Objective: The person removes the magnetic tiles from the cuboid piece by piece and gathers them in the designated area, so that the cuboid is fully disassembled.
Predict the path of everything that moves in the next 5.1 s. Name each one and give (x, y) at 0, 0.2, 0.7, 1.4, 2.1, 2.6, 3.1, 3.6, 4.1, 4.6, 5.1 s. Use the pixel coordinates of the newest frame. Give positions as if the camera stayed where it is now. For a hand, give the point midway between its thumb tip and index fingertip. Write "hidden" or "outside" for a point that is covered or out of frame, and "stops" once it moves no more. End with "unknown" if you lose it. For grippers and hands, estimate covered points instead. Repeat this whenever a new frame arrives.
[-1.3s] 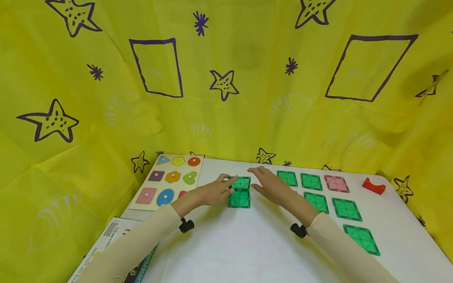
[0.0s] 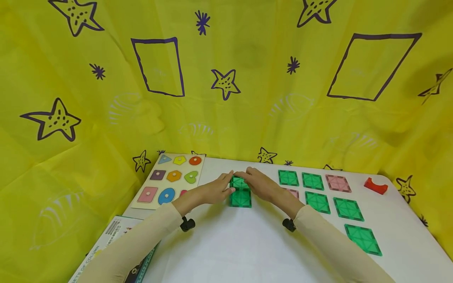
green square magnetic tile: (241, 184) (241, 183) (241, 183) (244, 179) (266, 177) (309, 200) (331, 230) (328, 233) stops
right hand: (243, 179) (243, 179) (243, 178) (246, 174) (273, 171) (318, 194) (342, 223) (340, 232) (338, 238) (328, 227) (265, 202)

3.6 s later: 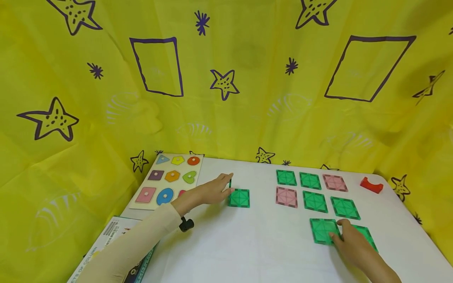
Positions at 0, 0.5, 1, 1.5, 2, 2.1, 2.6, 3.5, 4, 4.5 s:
green square magnetic tile: (239, 198) (239, 198) (239, 198) (239, 198) (239, 198) (239, 197) (241, 200) (267, 214) (290, 221) (290, 224)
right hand: (337, 231) (336, 237) (325, 226) (263, 202) (243, 196) (243, 197) (246, 202) (270, 216) (293, 221) (296, 235)

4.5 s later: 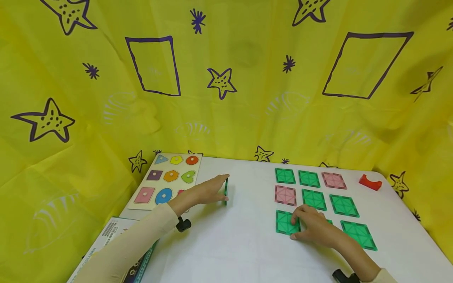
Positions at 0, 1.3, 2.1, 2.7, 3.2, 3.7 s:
green square magnetic tile: (226, 189) (226, 190) (227, 189) (228, 189) (246, 193) hidden
left hand: (232, 187) (232, 187) (231, 186) (229, 187) (226, 197) unknown
right hand: (295, 233) (235, 191) (228, 193) (233, 192) (250, 195) unknown

